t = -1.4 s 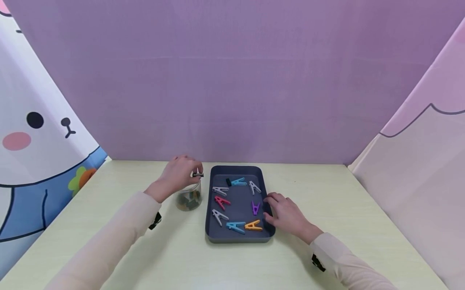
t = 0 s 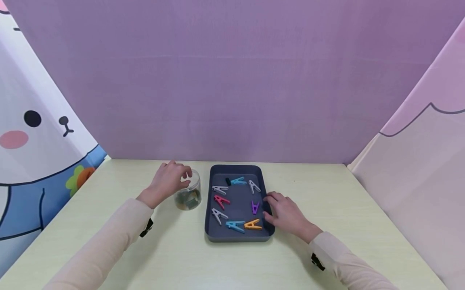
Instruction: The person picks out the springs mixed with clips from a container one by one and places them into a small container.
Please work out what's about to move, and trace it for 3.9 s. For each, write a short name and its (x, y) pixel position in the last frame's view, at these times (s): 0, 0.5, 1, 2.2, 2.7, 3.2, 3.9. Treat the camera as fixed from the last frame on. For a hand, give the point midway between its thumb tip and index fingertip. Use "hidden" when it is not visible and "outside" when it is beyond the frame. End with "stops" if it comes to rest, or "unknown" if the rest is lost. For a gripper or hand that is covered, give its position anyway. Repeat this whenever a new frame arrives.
left hand: (188, 180) (188, 178) (199, 172) (226, 175) (233, 172) stops

